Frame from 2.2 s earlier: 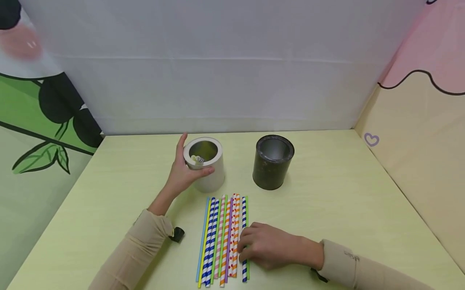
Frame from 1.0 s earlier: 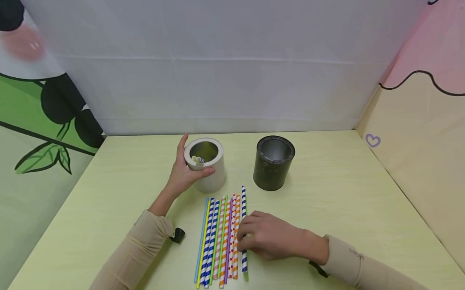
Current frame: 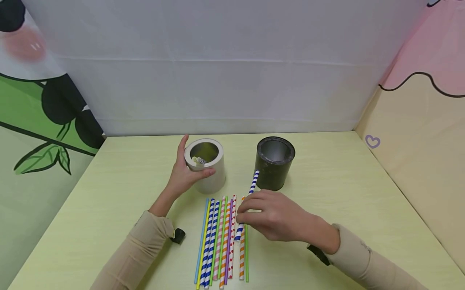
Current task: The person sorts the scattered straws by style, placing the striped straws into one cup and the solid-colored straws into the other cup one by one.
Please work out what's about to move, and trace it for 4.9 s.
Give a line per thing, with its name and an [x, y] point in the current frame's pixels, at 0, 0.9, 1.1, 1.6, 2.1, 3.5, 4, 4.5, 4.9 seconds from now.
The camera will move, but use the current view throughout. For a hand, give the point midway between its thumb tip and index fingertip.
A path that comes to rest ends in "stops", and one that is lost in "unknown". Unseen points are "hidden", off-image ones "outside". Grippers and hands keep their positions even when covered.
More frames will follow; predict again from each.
blue and white striped straw: [247, 205] [234, 200] [238, 190] [247, 167] [240, 149] [210, 153] [208, 158] [205, 161] [204, 161]
right hand: [235, 223] [232, 202] [233, 198] [240, 170] [238, 144] [203, 151] [199, 157] [198, 161] [197, 162]

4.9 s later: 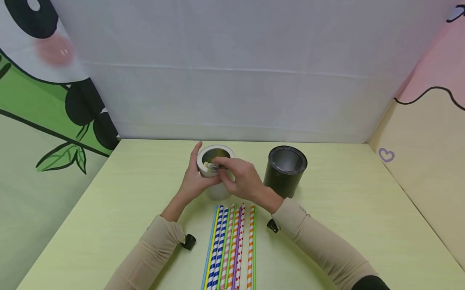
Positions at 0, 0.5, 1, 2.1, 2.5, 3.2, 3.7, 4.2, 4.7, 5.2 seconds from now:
right hand: [209, 167] [212, 165] [224, 168] [239, 225] [242, 255] [240, 272] [239, 281] [242, 288] outside outside

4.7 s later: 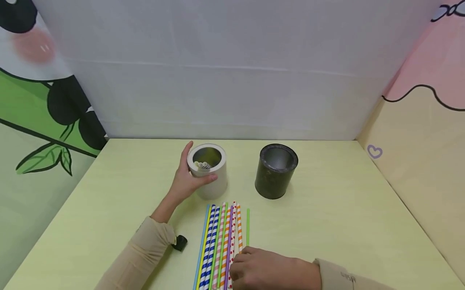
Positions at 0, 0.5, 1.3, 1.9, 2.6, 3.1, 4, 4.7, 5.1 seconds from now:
orange and white striped straw: [240, 246] [241, 246] [250, 229] [263, 211] [256, 205] [255, 185] [224, 151] [215, 155] [213, 158]
right hand: outside outside [232, 271] [232, 242] [247, 208] [256, 184] [224, 146] [207, 148] [206, 154]

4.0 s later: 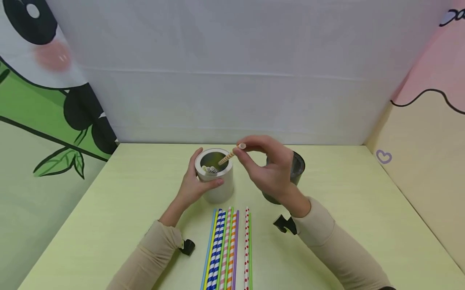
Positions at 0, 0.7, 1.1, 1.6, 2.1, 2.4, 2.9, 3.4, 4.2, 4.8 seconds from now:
orange and white striped straw: [231, 155] [222, 158] [220, 161] [220, 167] [214, 169] stops
right hand: [232, 149] [215, 151] [213, 158] [212, 168] [208, 170] [210, 171] [226, 175] [235, 180] [229, 256] outside

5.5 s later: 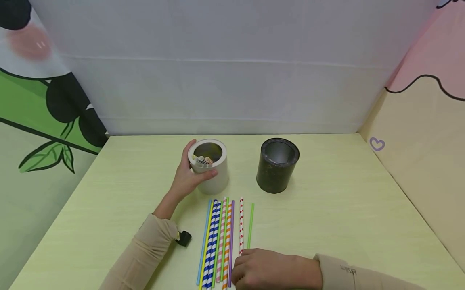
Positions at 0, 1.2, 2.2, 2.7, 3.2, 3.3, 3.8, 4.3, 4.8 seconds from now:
white straw with red dots: [241, 238] [237, 231] [245, 192] [248, 168] [238, 152] [235, 151] [218, 148] [213, 153] [212, 156]
right hand: outside [229, 276] [229, 239] [234, 203] [235, 165] [233, 161] [214, 145] [207, 149] [207, 155]

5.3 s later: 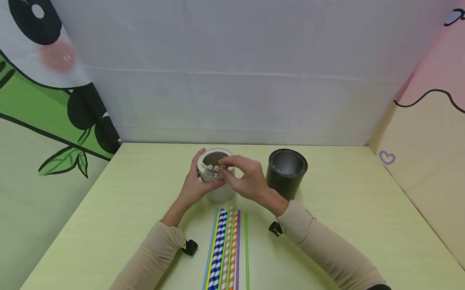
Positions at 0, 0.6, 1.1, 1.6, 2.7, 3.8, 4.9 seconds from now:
orange and white striped straw: [233, 255] [233, 255] [233, 255] [233, 255] [233, 255] [234, 256] [246, 207]
right hand: [214, 167] [211, 168] [216, 170] [240, 176] [227, 268] [226, 280] [233, 216]

